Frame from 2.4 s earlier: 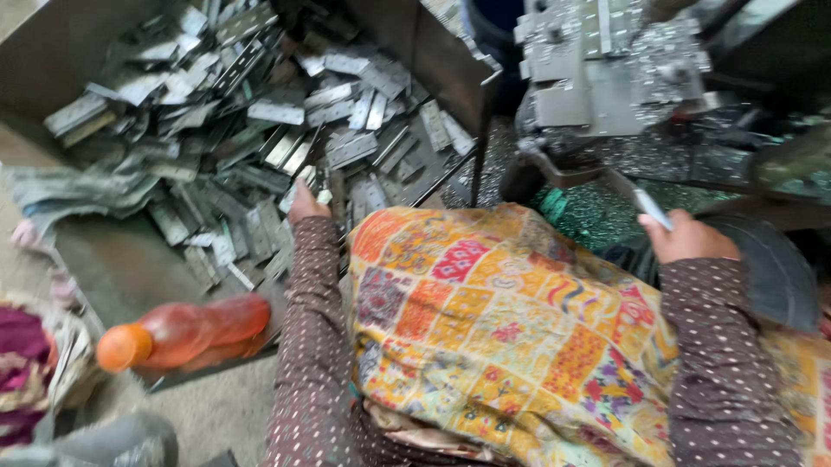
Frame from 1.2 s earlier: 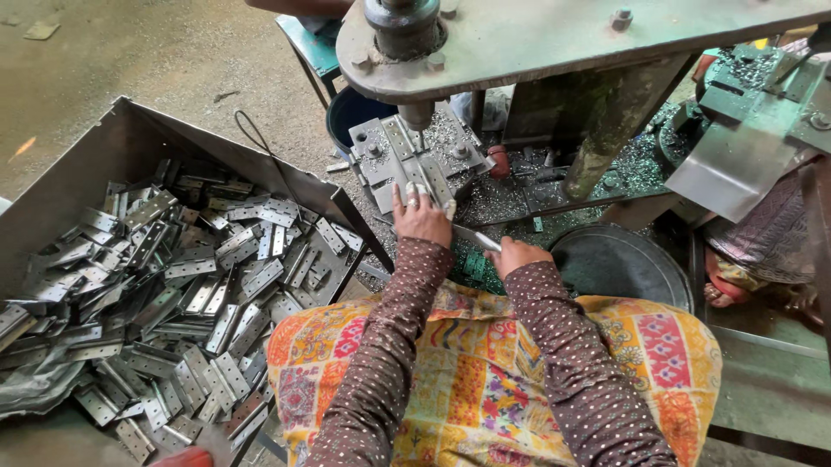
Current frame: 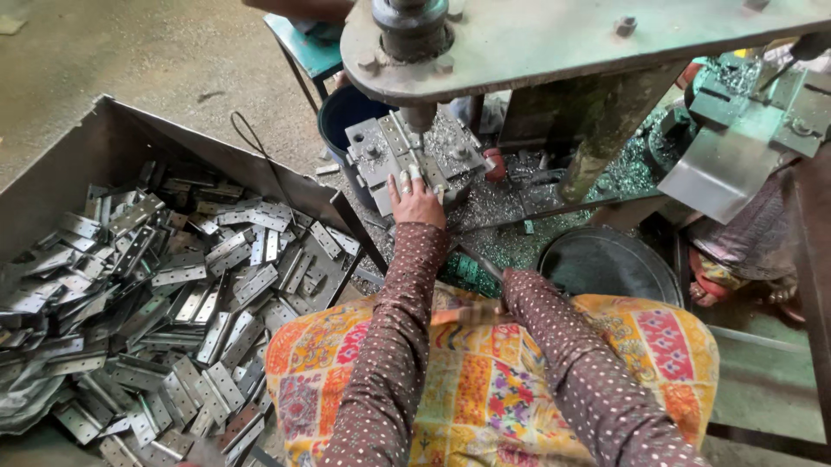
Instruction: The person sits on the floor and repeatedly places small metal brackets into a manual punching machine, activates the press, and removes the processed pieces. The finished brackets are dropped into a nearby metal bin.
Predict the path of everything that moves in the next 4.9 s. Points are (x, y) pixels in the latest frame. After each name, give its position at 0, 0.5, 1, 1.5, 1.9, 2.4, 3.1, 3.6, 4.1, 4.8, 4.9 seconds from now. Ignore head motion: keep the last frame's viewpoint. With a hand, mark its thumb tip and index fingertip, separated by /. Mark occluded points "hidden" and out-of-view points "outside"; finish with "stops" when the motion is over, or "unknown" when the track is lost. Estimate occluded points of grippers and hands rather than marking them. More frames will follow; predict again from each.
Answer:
bent metal lever handle: (473, 256) (476, 256) (473, 255) (476, 258) (468, 237) (468, 230) (466, 230) (474, 253) (479, 254) (473, 241) (474, 247)
steel hinge bracket: (415, 166) (410, 158) (403, 148) (404, 145) (415, 161) (422, 176) (414, 188) (421, 172) (416, 162) (401, 146) (408, 156)
left hand: (434, 194)/(433, 194) (433, 188)/(428, 189) (422, 185)/(417, 186) (419, 182)/(415, 183) (432, 194)/(420, 199) (414, 187)/(413, 182) (438, 219)/(418, 200) (435, 201)/(430, 200) (437, 190)/(428, 192) (420, 192)/(415, 193) (424, 185)/(416, 185)
right hand: (505, 295)/(513, 279) (498, 300)/(518, 280) (497, 299)/(518, 280) (500, 293)/(520, 288) (493, 244)/(505, 242) (492, 229)/(505, 233) (492, 228)/(505, 235) (503, 279)/(520, 284) (504, 278)/(524, 281) (508, 259)/(519, 280) (499, 264)/(516, 280)

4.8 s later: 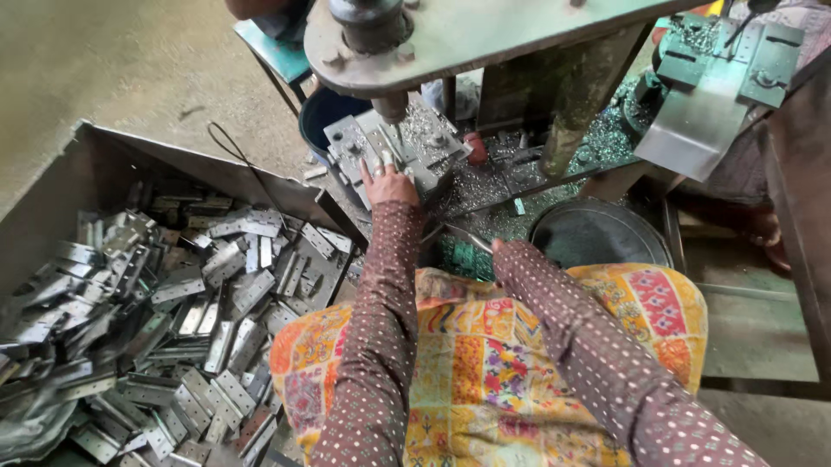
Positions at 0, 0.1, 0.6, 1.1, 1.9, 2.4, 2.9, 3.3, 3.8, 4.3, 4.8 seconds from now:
bent metal lever handle: (464, 233) (465, 239) (463, 240) (465, 244) (469, 219) (447, 223) (446, 222) (449, 219) (453, 225) stops
steel hinge bracket: hidden hidden hidden hidden hidden (186, 395) (186, 395) (192, 381) (241, 335) (379, 190) (413, 187)
left hand: (407, 190)/(403, 192) (410, 182)/(403, 183) (415, 182)/(402, 186) (411, 191)/(404, 194) (364, 216)/(354, 208) (222, 395)/(224, 379) (238, 397)/(202, 400) (248, 376)/(202, 391) (259, 350)/(236, 342) (377, 200)/(363, 173) (436, 209)/(421, 212)
right hand: (499, 248)/(512, 268) (490, 253)/(509, 267) (486, 267)/(506, 266) (490, 278)/(509, 269) (493, 237)/(505, 223) (506, 225)/(514, 225) (506, 223)/(513, 223) (501, 222)/(510, 223) (488, 223)/(497, 225) (485, 226)/(492, 228) (482, 226)/(490, 230)

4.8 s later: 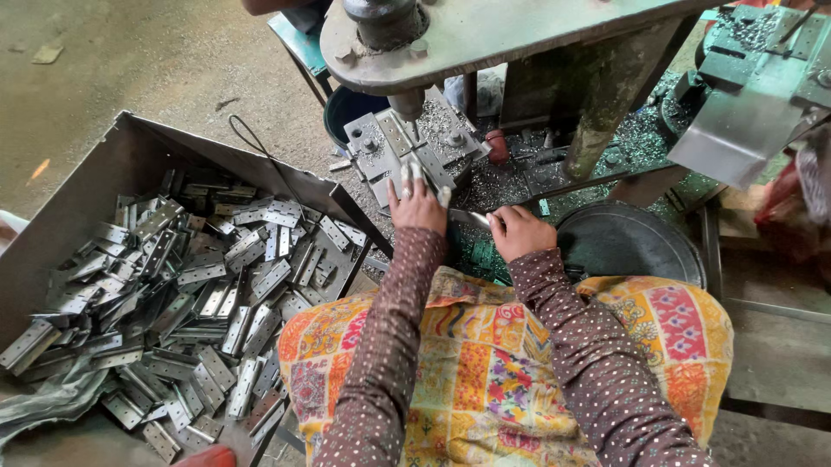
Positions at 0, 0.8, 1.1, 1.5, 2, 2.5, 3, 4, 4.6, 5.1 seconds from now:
bent metal lever handle: (465, 217) (474, 228) (473, 232) (475, 231) (472, 234) (473, 231) (471, 228) (461, 214) stops
steel hinge bracket: (397, 131) (398, 123) (383, 102) (383, 106) hidden hidden hidden hidden hidden hidden
steel hinge bracket: (421, 174) (415, 163) (402, 138) (402, 138) (397, 139) (402, 139) (399, 135) (427, 186) (387, 168) (416, 164)
left hand: (444, 197)/(430, 199) (424, 192)/(425, 186) (421, 175)/(418, 177) (418, 168)/(417, 172) (417, 173)/(412, 180) (420, 176)/(416, 177) (417, 177)/(416, 174) (436, 187)/(422, 182) (401, 185)/(377, 170) (434, 200)/(424, 199)
right hand: (490, 216)/(499, 220) (507, 260)/(525, 250) (510, 270)/(524, 269) (508, 250)/(522, 274) (504, 260)/(523, 262) (505, 255)/(523, 257) (503, 269)/(520, 249) (488, 213)/(498, 214) (488, 211)/(499, 218) (486, 222)/(497, 220)

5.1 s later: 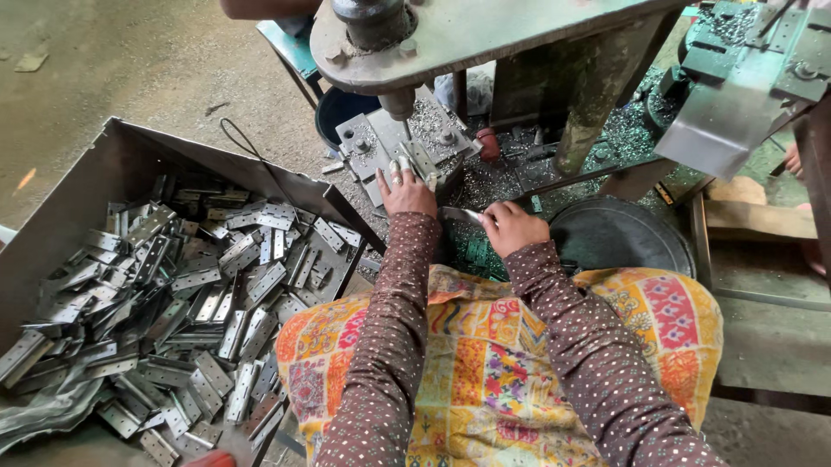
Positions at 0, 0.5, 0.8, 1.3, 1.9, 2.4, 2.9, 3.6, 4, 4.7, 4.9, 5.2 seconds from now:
bent metal lever handle: (457, 213) (473, 231) (470, 227) (469, 225) (478, 236) (457, 211) (447, 212) (458, 220) stops
steel hinge bracket: (410, 162) (407, 154) (402, 144) (398, 140) (397, 130) stops
steel hinge bracket: hidden hidden hidden hidden hidden hidden (241, 385) (309, 179) (391, 183) (387, 175) (405, 176) (410, 182)
left hand: (430, 198)/(419, 197) (420, 182)/(417, 182) (415, 174)/(414, 171) (416, 171)/(410, 170) (419, 161)/(412, 168) (324, 265)/(309, 255) (273, 422)/(262, 401) (316, 212)/(313, 196) (390, 197)/(367, 181) (386, 197)/(390, 175) (409, 207)/(413, 181) (411, 214)/(398, 191)
right hand: (482, 217)/(492, 215) (505, 261)/(525, 264) (503, 252)/(524, 247) (501, 251)/(522, 249) (487, 241)/(503, 229) (499, 218)/(510, 208) (504, 217)/(514, 213) (489, 228)/(500, 221) stops

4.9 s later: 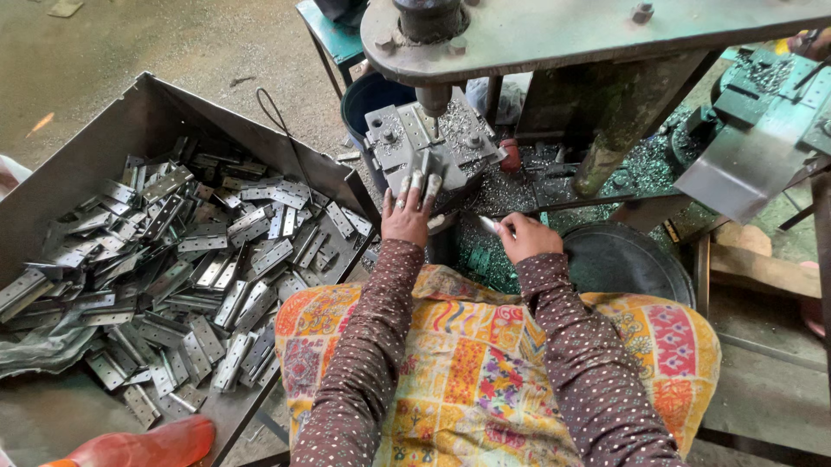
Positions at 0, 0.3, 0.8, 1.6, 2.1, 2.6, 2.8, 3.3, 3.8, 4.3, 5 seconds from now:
bent metal lever handle: (467, 218) (466, 218) (469, 222) (479, 248) (481, 246) (470, 226) (472, 227) (472, 223) (479, 240) (477, 238) (467, 221)
steel hinge bracket: (419, 126) (419, 126) (419, 126) (401, 116) hidden hidden hidden hidden hidden hidden hidden
steel hinge bracket: (423, 170) (426, 177) (429, 165) (420, 151) (419, 146) (413, 138) (414, 133) (418, 138) (417, 135) (408, 122) (436, 181)
left hand: (423, 201)/(431, 175) (424, 208)/(414, 184) (438, 187)/(436, 189) (435, 181)/(432, 181) (430, 179)/(427, 184) (429, 176)/(423, 183) (432, 164)/(423, 164) (431, 172)/(424, 178) (433, 173)/(424, 177) (425, 160)/(420, 170) (440, 186)/(436, 186)
right hand: (497, 227)/(506, 225) (497, 228)/(505, 227) (494, 235)/(507, 229) (500, 269)/(525, 266) (511, 253)/(517, 287) (498, 269)/(513, 241) (499, 274)/(515, 246) (505, 264)/(515, 239) (498, 283)/(521, 268) (496, 279)/(519, 273) (490, 231)/(503, 226)

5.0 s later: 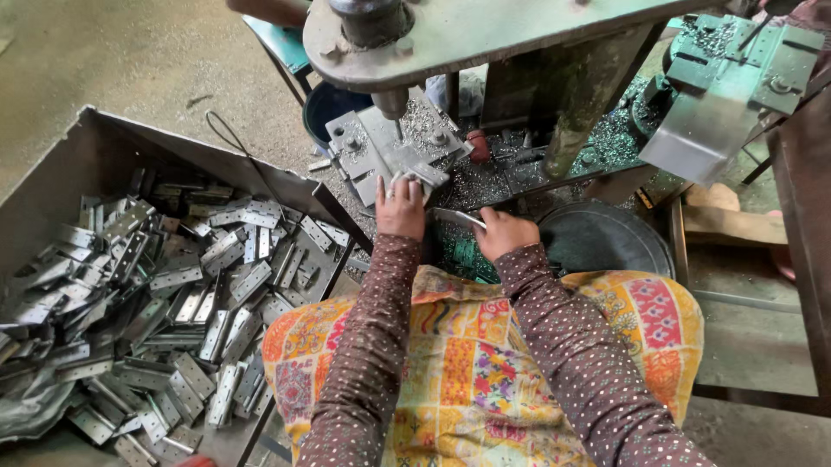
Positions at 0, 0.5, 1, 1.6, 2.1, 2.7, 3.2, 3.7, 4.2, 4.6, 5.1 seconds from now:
bent metal lever handle: (448, 214) (450, 210) (454, 214) (463, 218) (464, 230) (460, 226) (463, 231) (457, 239) (442, 212) (440, 207) (449, 214)
steel hinge bracket: (413, 176) (390, 159) (404, 160) (405, 154) (400, 147) (395, 144) (392, 137) (378, 132) (397, 120) stops
left hand: (418, 182)/(414, 182) (396, 175)/(381, 158) (420, 184)/(414, 185) (422, 191)/(412, 190) (414, 177)/(410, 182) (410, 174)/(405, 182) (409, 173)/(406, 177) (406, 168)/(401, 172) (207, 388)/(191, 379) (229, 403)/(215, 383) (214, 382)/(215, 363)
right hand: (472, 222)/(485, 215) (475, 220)/(487, 215) (475, 232)/(490, 221) (490, 237)/(513, 246) (492, 279)/(505, 250) (486, 272)/(501, 242) (484, 263)/(504, 255) (506, 226)/(528, 214) (496, 225)/(507, 218) (497, 221)/(507, 213) (481, 229)/(495, 220)

